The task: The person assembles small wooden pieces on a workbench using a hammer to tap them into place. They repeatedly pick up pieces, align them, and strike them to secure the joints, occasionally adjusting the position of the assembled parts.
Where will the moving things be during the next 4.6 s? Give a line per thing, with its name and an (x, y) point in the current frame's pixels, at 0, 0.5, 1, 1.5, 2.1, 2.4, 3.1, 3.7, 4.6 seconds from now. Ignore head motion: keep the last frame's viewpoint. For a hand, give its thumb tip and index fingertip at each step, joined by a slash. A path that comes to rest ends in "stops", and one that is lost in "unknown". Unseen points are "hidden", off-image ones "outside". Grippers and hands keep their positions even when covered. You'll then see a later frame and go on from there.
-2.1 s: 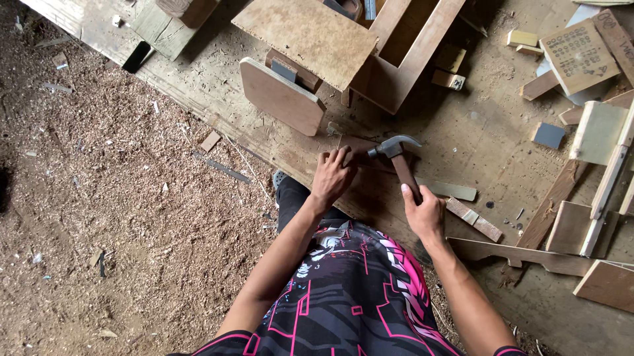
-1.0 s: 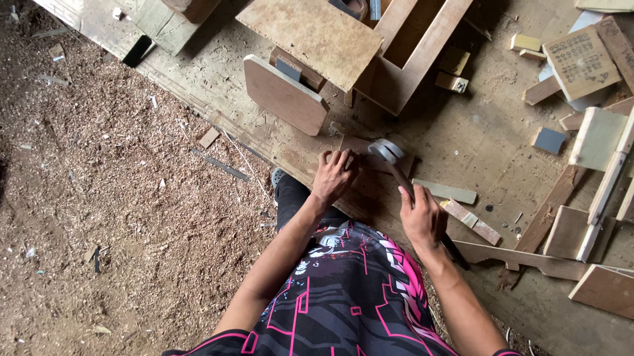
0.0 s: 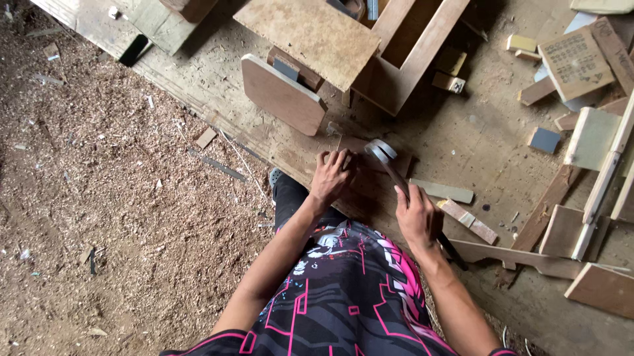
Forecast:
claw hammer with brown handle: (399, 182) (400, 183) (400, 182) (395, 178) (421, 182) (424, 185) (450, 203) (456, 201) (412, 195)
left hand: (356, 174)/(357, 156) (355, 174)/(356, 161) (349, 174)/(352, 166) (347, 175)/(354, 162) (351, 164)/(352, 145) (364, 153)/(367, 146) (400, 161)/(412, 138) (357, 143)/(354, 138) (359, 163)/(364, 154)
right hand: (398, 189)/(408, 190) (398, 189)/(408, 192) (399, 187)/(408, 189) (395, 186)/(404, 189) (418, 196)/(425, 204) (420, 200)/(426, 210) (441, 217)/(440, 228) (446, 213)/(443, 224) (411, 206)/(418, 213)

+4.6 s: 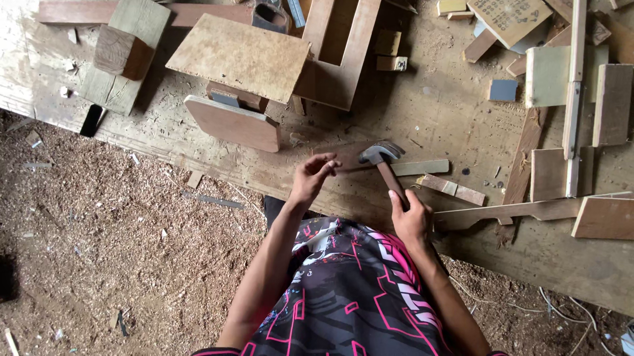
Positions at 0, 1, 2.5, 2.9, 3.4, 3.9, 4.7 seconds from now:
claw hammer with brown handle: (390, 179) (385, 170) (379, 173) (378, 172) (381, 170) (380, 169) (375, 168)
right hand: (392, 191)/(402, 195) (384, 181)/(395, 188) (380, 180)/(391, 175) stops

